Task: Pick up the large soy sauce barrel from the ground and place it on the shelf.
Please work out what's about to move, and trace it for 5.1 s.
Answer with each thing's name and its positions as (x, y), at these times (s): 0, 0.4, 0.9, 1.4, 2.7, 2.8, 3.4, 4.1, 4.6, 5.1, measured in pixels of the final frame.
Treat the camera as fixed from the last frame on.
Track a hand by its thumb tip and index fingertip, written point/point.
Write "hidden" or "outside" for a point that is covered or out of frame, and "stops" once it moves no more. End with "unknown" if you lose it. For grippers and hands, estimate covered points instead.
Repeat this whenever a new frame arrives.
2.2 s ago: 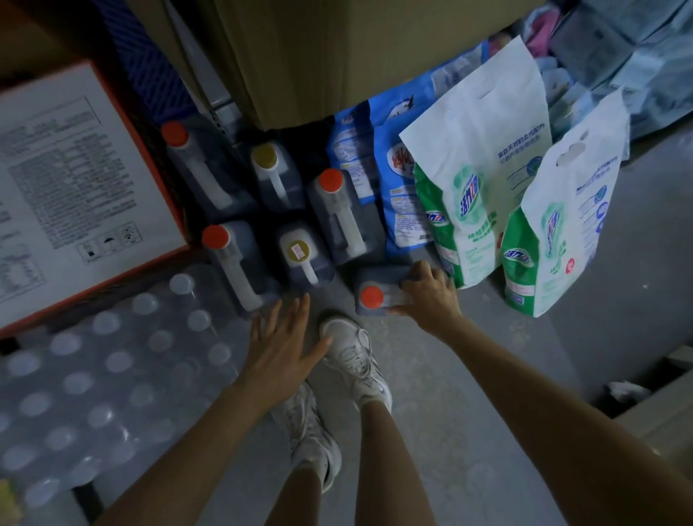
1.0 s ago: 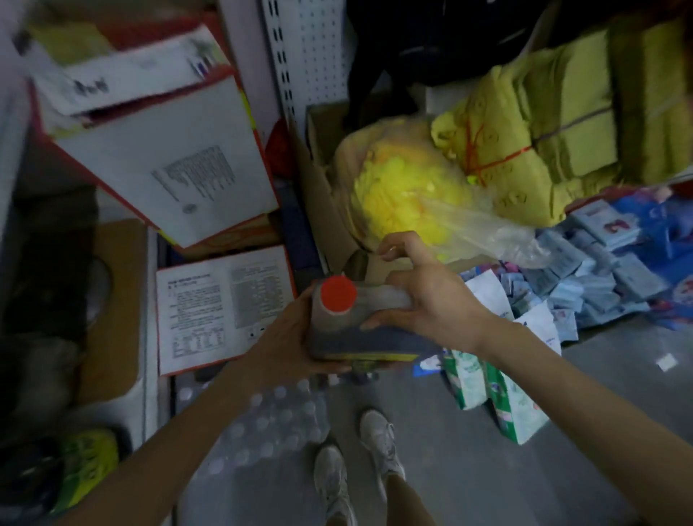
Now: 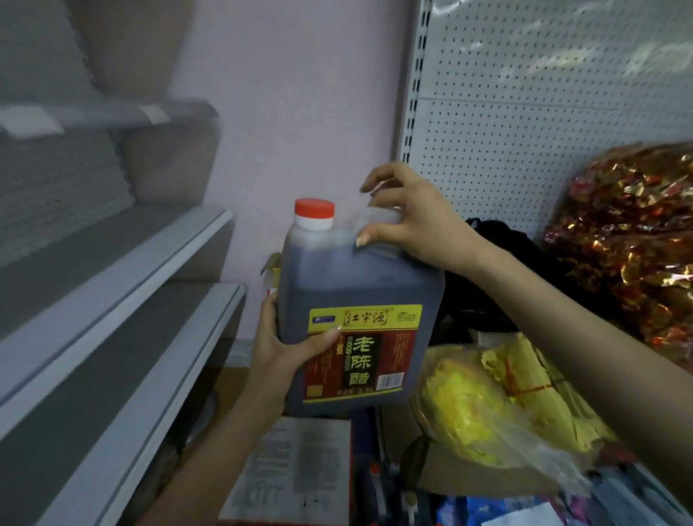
large dark jug with red cap: (360, 314) (272, 265) (211, 316) outside hidden hidden hidden hidden hidden hidden
left hand: (346, 347)/(310, 294) (245, 300)/(233, 254) (144, 295)/(173, 302) outside unknown
right hand: (349, 237)/(362, 228) (326, 108)/(310, 121) (262, 250)/(242, 263) (193, 389)/(148, 407) unknown

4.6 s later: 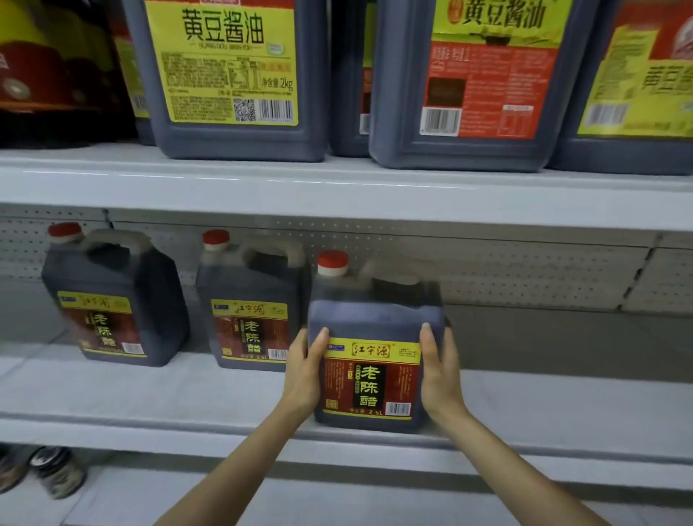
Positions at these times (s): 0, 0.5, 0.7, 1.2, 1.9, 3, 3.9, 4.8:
left hand: (339, 325)/(333, 330) (332, 333)/(333, 333) (330, 335)/(335, 333) (354, 336)/(312, 291) (641, 424)/(590, 349) outside unknown
right hand: (425, 332)/(413, 322) (424, 329)/(410, 332) (421, 331)/(410, 331) (423, 346)/(445, 323) outside unknown

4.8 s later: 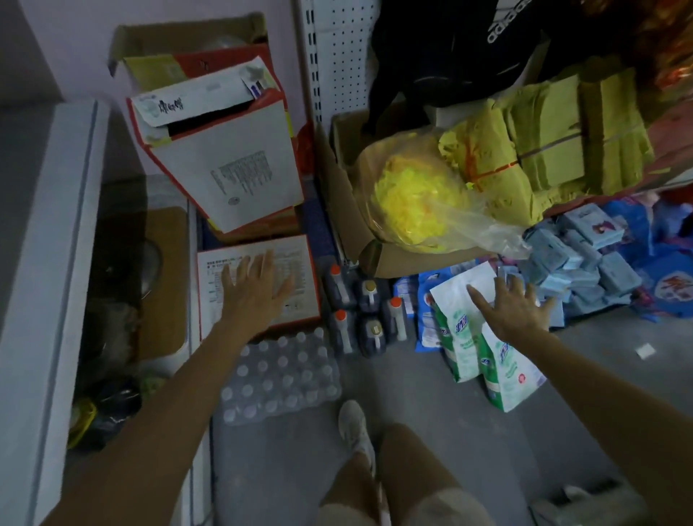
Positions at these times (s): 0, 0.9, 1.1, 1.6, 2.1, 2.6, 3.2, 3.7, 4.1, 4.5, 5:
large dark jug with red cap: (396, 320) (396, 320) (396, 320) (398, 321) (417, 323) (395, 307) (347, 272) (245, 195) outside outside hidden
left hand: (289, 278)/(268, 249) (344, 324)/(327, 326) (351, 328)/(337, 324) (362, 333)/(347, 336) (368, 317)/(349, 317) (376, 320)/(355, 271) (334, 306)/(306, 258) (184, 269)/(130, 183) outside unknown
right hand: (472, 291)/(500, 280) (398, 326)/(415, 318) (390, 324)/(406, 320) (393, 319)/(404, 325) (424, 316)/(430, 326) (399, 302)/(404, 290) (330, 247)/(343, 224) (172, 77)/(232, 60) unknown

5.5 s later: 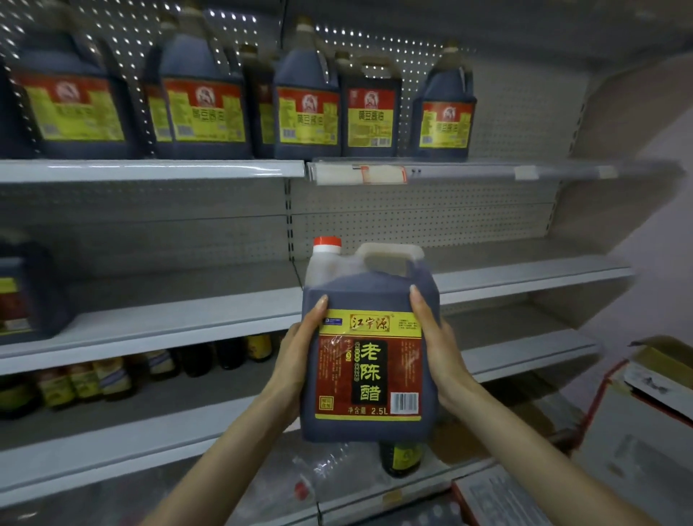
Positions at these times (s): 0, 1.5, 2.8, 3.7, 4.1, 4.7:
large dark jug with red cap: (369, 347) (171, 313) (150, 288) (149, 284) (151, 283) (143, 280)
left hand: (333, 308)/(345, 324) (111, 273)/(141, 291) (86, 261)/(106, 291) (130, 241)/(122, 222) (123, 241)/(117, 226) (151, 255)/(161, 223)
right hand: (411, 298)/(390, 308) (175, 255)/(173, 274) (141, 249)/(169, 264) (125, 301)/(167, 267) (123, 299)/(163, 270) (205, 286)/(255, 268)

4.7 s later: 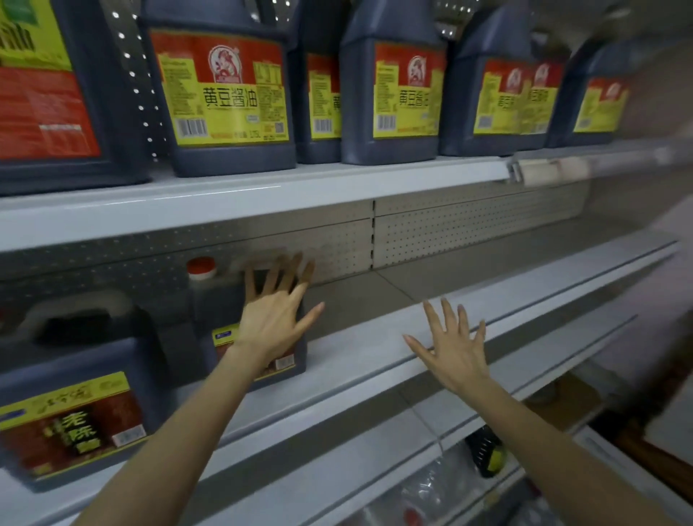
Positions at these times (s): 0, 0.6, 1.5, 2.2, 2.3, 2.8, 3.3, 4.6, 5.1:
left hand: (323, 302)/(312, 254) (503, 322)/(463, 274) (677, 406)/(670, 360) outside outside outside outside/(688, 491) outside outside
right hand: (411, 336)/(426, 298) outside outside outside outside outside outside outside outside

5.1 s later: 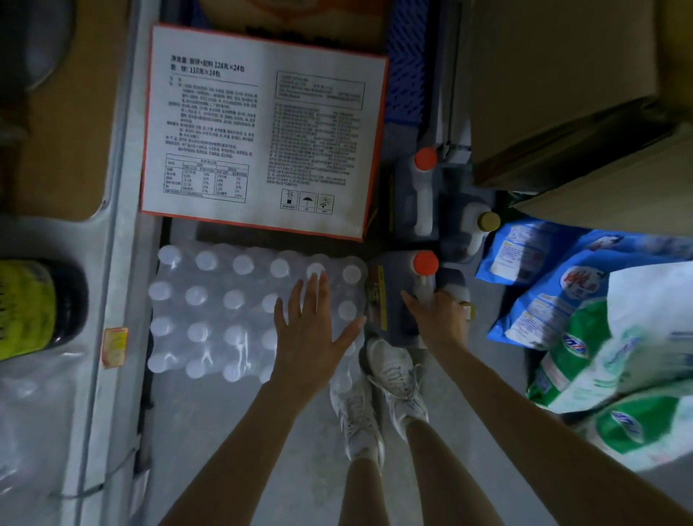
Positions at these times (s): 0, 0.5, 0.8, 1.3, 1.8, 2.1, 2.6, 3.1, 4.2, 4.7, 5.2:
large dark jug with red cap: (405, 295) (425, 291) (431, 275) hidden hidden hidden hidden hidden hidden hidden hidden
left hand: (363, 308)/(325, 291) (390, 330)/(315, 270) (379, 373)/(244, 197) unknown
right hand: (406, 289)/(423, 309) (429, 287)/(456, 264) (435, 310)/(452, 228) unknown

